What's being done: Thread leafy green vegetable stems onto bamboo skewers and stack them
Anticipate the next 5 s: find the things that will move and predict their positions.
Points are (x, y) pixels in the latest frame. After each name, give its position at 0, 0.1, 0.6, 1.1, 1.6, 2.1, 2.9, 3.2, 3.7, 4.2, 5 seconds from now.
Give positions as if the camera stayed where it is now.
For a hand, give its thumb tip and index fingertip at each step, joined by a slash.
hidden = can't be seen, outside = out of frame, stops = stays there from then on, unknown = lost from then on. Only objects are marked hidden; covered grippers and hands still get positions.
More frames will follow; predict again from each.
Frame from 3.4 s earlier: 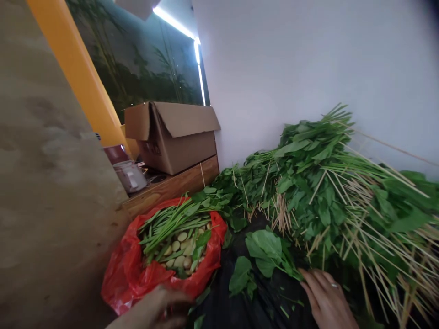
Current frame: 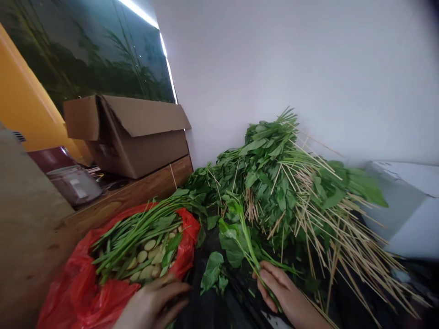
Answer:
thick leafy green stalk: (247, 239) (246, 240) (248, 240) (249, 235) (243, 240) (236, 234) (255, 222) (258, 221) (257, 223) (252, 229) (249, 240)
left hand: (187, 302)/(189, 299) (215, 287)/(223, 290) (251, 276)/(254, 277) (221, 255)/(223, 259) (237, 275)/(241, 278) unknown
right hand: (258, 267)/(256, 284) (258, 269)/(257, 285) (259, 268)/(257, 281) (259, 272)/(254, 282) (254, 277)/(253, 292) (259, 271)/(253, 272) (270, 257)/(262, 264) (273, 256)/(265, 264) (275, 258)/(268, 269) (268, 260)/(261, 269) (266, 261)/(267, 277)

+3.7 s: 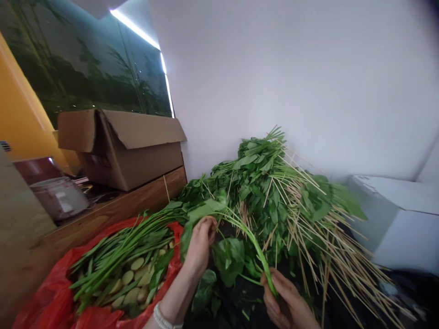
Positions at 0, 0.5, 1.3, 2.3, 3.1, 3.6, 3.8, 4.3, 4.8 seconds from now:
thick leafy green stalk: (252, 238) (248, 244) (244, 256) (245, 254) (251, 242) (250, 250) (251, 253) (252, 246) (251, 250)
left hand: (216, 222)/(219, 228) (205, 216)/(211, 220) (214, 229)/(218, 231) (222, 237)/(227, 233) (198, 216)/(202, 217) (229, 238)/(234, 231) (231, 240)/(234, 235) (210, 219)/(215, 223) (235, 269)/(239, 251)
right hand: (270, 275)/(264, 288) (264, 278)/(257, 288) (262, 279)/(263, 297) (259, 282)/(258, 295) (266, 271)/(261, 282) (263, 274)/(257, 289) (262, 276)/(255, 289) (266, 273)/(260, 286) (264, 276)/(259, 282)

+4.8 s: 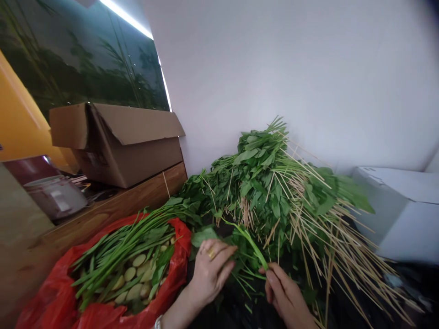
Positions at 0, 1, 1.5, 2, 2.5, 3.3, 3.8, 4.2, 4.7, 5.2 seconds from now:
thick leafy green stalk: (252, 245) (257, 251) (242, 272) hidden hidden hidden hidden hidden hidden hidden
thick leafy green stalk: hidden hidden hidden (134, 236) (141, 229) (226, 241) (251, 221) (248, 219) (239, 237) (242, 241)
left hand: (236, 265)/(240, 247) (219, 222)/(226, 224) (231, 255)/(238, 250) (140, 314)/(136, 327) (122, 255)/(119, 257) (244, 264)/(234, 246) (254, 273)/(256, 281) unknown
right hand: (266, 271)/(261, 277) (269, 270)/(260, 275) (255, 295)/(248, 278) (257, 297)/(251, 276) (257, 295)/(250, 276) (255, 293)/(249, 276) (263, 282)/(257, 272) (261, 277)/(252, 275) (254, 291)/(248, 285) (258, 282)/(255, 290)

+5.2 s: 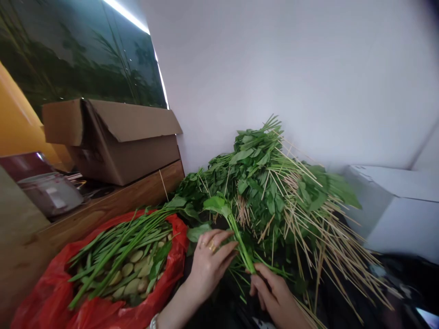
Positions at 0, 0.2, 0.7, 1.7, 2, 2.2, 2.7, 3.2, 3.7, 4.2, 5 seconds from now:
thick leafy green stalk: (237, 236) (238, 234) (236, 235) (232, 254) (234, 255) (232, 254) (234, 243) (236, 246) (236, 246) (248, 229) (247, 227)
left hand: (233, 252)/(238, 243) (240, 254)/(240, 248) (234, 253)/(234, 258) (226, 249)/(228, 252) (227, 256)/(227, 257) (217, 227)/(220, 228) (114, 191)/(124, 191) (219, 238)/(227, 233) (224, 245)/(228, 241) (196, 207)/(201, 210) (227, 229)/(229, 226)
right hand: (251, 274)/(249, 282) (251, 273)/(250, 286) (252, 276)/(248, 281) (269, 274)/(256, 260) (270, 275)/(255, 260) (259, 275)/(254, 262) (261, 271)/(257, 262) (257, 274)/(250, 264) (257, 275)/(252, 265) (262, 262)/(251, 265) (259, 263)/(251, 268)

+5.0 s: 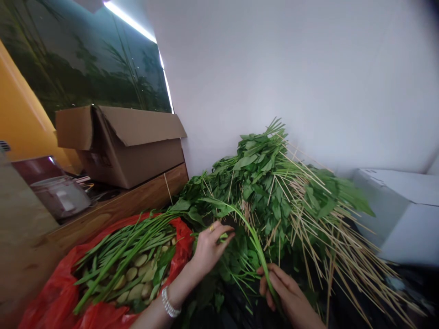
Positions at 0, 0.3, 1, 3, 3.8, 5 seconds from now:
thick leafy green stalk: (252, 233) (247, 237) (248, 251) hidden hidden hidden
bamboo skewer: hidden hidden hidden (288, 297) (303, 304) (291, 300)
thin green stem with leaf: hidden hidden hidden hidden (241, 252) (250, 263)
right hand: (266, 271)/(258, 276) (264, 277)/(256, 279) (266, 273)/(264, 292) (303, 298)/(295, 302) (304, 291)/(297, 295) (275, 281)/(265, 269)

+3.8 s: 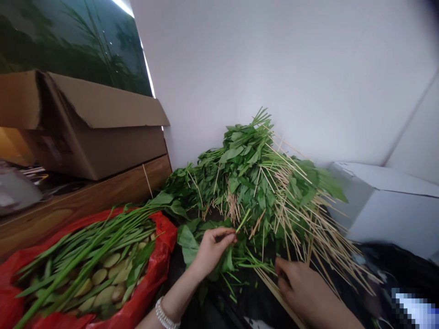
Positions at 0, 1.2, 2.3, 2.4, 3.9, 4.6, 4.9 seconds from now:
bamboo skewer: (285, 288) (275, 285) (276, 288) (275, 289) (274, 282) stops
thin green stem with leaf: (226, 243) (235, 253) (236, 258) (243, 267) (248, 267) stops
left hand: (237, 233)/(239, 233) (242, 251)/(240, 245) (245, 258)/(241, 254) (248, 264)/(246, 259) (235, 241)/(235, 235) (235, 242)/(234, 235) (236, 247)/(235, 240)
right hand: (286, 275)/(279, 280) (259, 268)/(250, 258) (257, 271)/(250, 267) (257, 271)/(251, 268) (263, 266)/(255, 261) (262, 268)/(253, 263) (260, 269)/(252, 265)

